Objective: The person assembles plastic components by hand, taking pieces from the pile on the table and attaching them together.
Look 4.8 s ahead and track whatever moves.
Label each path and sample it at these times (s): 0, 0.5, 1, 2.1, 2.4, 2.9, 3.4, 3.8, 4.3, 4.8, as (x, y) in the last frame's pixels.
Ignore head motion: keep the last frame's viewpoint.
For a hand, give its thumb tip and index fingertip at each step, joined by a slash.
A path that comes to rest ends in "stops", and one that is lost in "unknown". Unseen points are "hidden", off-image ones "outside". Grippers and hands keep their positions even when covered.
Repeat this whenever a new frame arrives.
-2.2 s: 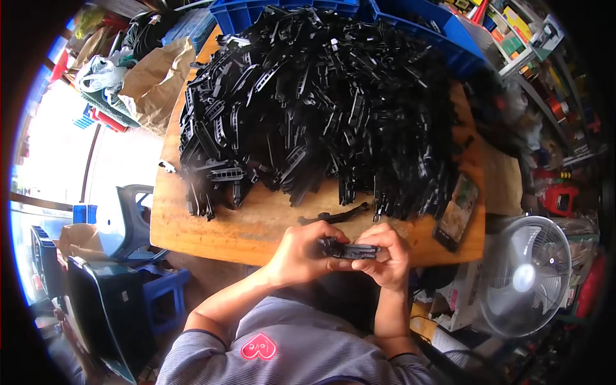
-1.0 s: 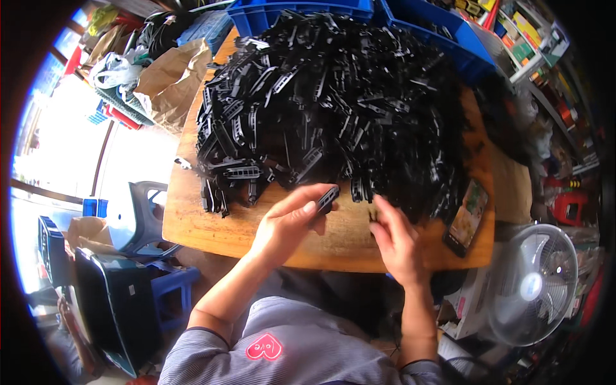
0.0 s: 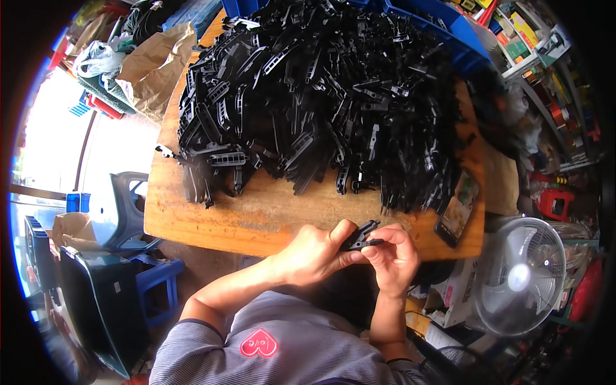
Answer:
long black plastic part: (358, 235) (339, 262) (304, 196) (336, 227) (337, 232) (336, 241) (339, 252) (297, 211) (272, 150) (322, 212)
small black plastic clip: (369, 244) (345, 264) hidden hidden hidden hidden hidden hidden hidden hidden
small black plastic clip: hidden hidden (369, 213) (360, 236) (363, 236) (363, 240) (363, 250) hidden hidden hidden
forked black plastic clip: hidden hidden (333, 194) (333, 194) (333, 194) (333, 194) (333, 194) (333, 194) (360, 220) (371, 237)
left hand: (362, 260)/(347, 237) (336, 277)/(344, 256) (303, 205)/(294, 191) (334, 242)/(340, 224) (342, 249)/(344, 227) (345, 255)/(345, 230) (347, 266)/(346, 246) (300, 218)/(304, 195) (289, 153)/(284, 139) (342, 227)/(347, 214)
right hand: (362, 251)/(373, 232) (328, 279)/(350, 256) (364, 215)/(367, 199) (358, 244)/(368, 228) (356, 241)/(366, 227) (347, 250)/(364, 228) (351, 261)/(366, 235) (334, 230)/(349, 212) (355, 225)/(362, 216) (365, 241)/(374, 220)

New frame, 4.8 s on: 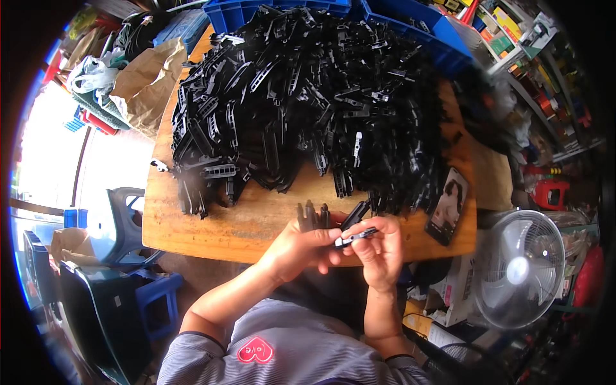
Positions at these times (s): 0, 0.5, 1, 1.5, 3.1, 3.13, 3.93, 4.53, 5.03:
long black plastic part: (313, 218) (324, 230) (334, 241) (337, 253) (339, 240) (339, 242) hidden hidden hidden
left hand: (334, 232)/(339, 219) (332, 248)/(342, 233) (348, 257)/(344, 235) (347, 269)/(346, 246) (348, 261)/(344, 230) (348, 259)/(344, 229) (338, 210)/(352, 189) (289, 180)/(288, 151) (285, 198)/(299, 189)
right hand: (357, 244)/(364, 223) (362, 250)/(369, 238) (351, 249)/(365, 234) (349, 263)/(365, 240) (351, 243)/(359, 229) (348, 245)/(357, 228) (357, 221)/(362, 210) (352, 217)/(351, 201) (333, 221)/(331, 209)

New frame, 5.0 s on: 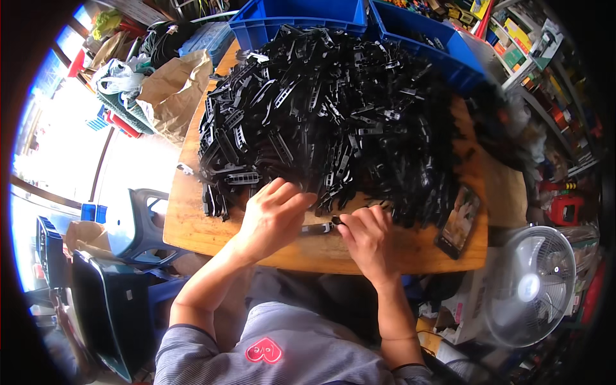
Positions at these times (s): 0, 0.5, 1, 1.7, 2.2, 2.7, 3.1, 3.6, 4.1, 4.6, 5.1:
black plastic assembled parts: hidden (317, 211) (340, 231) (361, 253) (366, 262) (334, 256) (320, 267) (278, 220) (345, 248) (351, 251) (273, 224)
left hand: (302, 206)/(316, 198) (306, 224)/(322, 187) (330, 228)/(327, 228) (361, 271)/(359, 244) (361, 278)/(361, 257) (331, 266)/(334, 247) (337, 255)/(341, 230) (301, 225)/(301, 220) (344, 262)/(346, 241) (342, 270)/(346, 248) (293, 228)/(293, 217)
right hand: (347, 231)/(345, 220) (372, 259)/(380, 252) (355, 262)/(362, 249) (362, 264)/(371, 248) (366, 268)/(376, 255) (355, 238)/(357, 227) (362, 244)/(368, 235) (340, 220)/(338, 209) (354, 255)/(359, 239) (353, 256)/(364, 234) (326, 220)/(327, 202)

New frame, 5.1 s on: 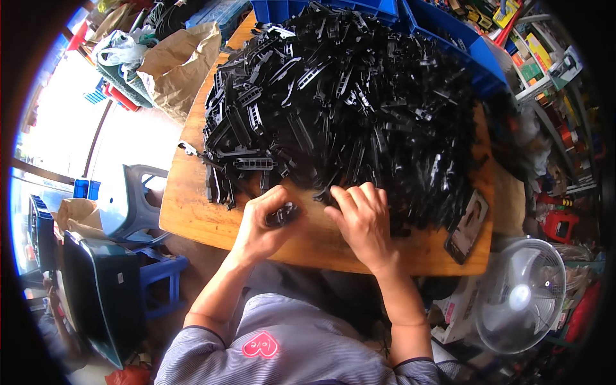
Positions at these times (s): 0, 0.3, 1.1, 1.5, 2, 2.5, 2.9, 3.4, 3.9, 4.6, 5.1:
black plastic assembled parts: (282, 215) (350, 220) (357, 238) (364, 245) (362, 246) (364, 254) (361, 259) (361, 264) (367, 249) (448, 15) hidden
left hand: (303, 220)/(304, 209) (337, 223)/(358, 202) (358, 256)/(363, 237) (369, 263)/(364, 242) (363, 263)/(358, 244) (359, 272)/(354, 254) (344, 273)/(347, 253) (345, 273)/(352, 254) (357, 264)/(359, 238) (467, 11)/(461, 15) (293, 180)/(293, 132)
right hand: (337, 213)/(340, 194) (414, 237)/(421, 232) (380, 258)/(386, 242) (378, 257)/(385, 237) (371, 260)/(390, 228) (369, 266)/(383, 241) (358, 275)/(374, 248) (360, 274)/(379, 249) (360, 263)/(380, 241) (374, 255)/(382, 245) (365, 235)/(379, 215)

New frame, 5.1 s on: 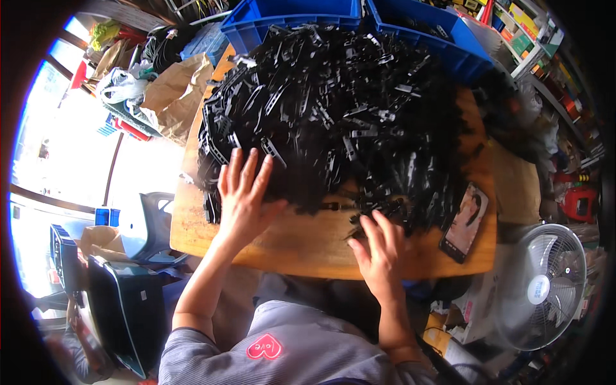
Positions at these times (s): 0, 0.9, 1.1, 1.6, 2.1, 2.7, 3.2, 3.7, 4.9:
black plastic assembled parts: hidden hidden (337, 231) (341, 235) (363, 251) (361, 264) (358, 278) hidden (348, 237)
left hand: (281, 198)/(272, 155) (317, 233)/(325, 206) (332, 247)/(336, 211) (327, 242)/(331, 233) (356, 275)/(353, 252) (356, 280)/(345, 264) (348, 293)/(355, 270) (283, 187)/(302, 158) (346, 243)/(350, 223)
right hand: (356, 243)/(367, 223) (387, 217)/(390, 210) (348, 252)/(354, 242) (365, 258)/(370, 239) (367, 270)/(377, 256) (362, 273)/(375, 251) (342, 288)/(358, 276) (350, 246)/(351, 234) (369, 241)/(365, 231)

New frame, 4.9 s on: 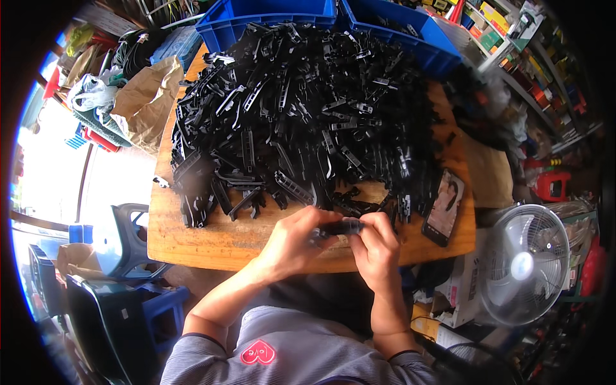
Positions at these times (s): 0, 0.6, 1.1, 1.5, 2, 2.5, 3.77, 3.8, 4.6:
black plastic assembled parts: (332, 230) (331, 232) (340, 242) (343, 247) (345, 254) (322, 259) (313, 219) (322, 221) (334, 243)
left hand: (330, 236)/(332, 216) (332, 247)/(341, 233) (340, 264)/(346, 237) (351, 266)/(348, 241) (342, 266)/(342, 248) (325, 262)/(332, 229) (323, 239)/(325, 221) (327, 243)/(328, 225) (334, 262)/(329, 239)
right hand: (352, 232)/(348, 222) (366, 243)/(368, 235) (361, 248)/(364, 239) (356, 249)/(362, 237) (343, 266)/(354, 241) (320, 267)/(333, 244) (364, 224)/(365, 209) (363, 228)/(363, 215) (341, 253)/(358, 218)

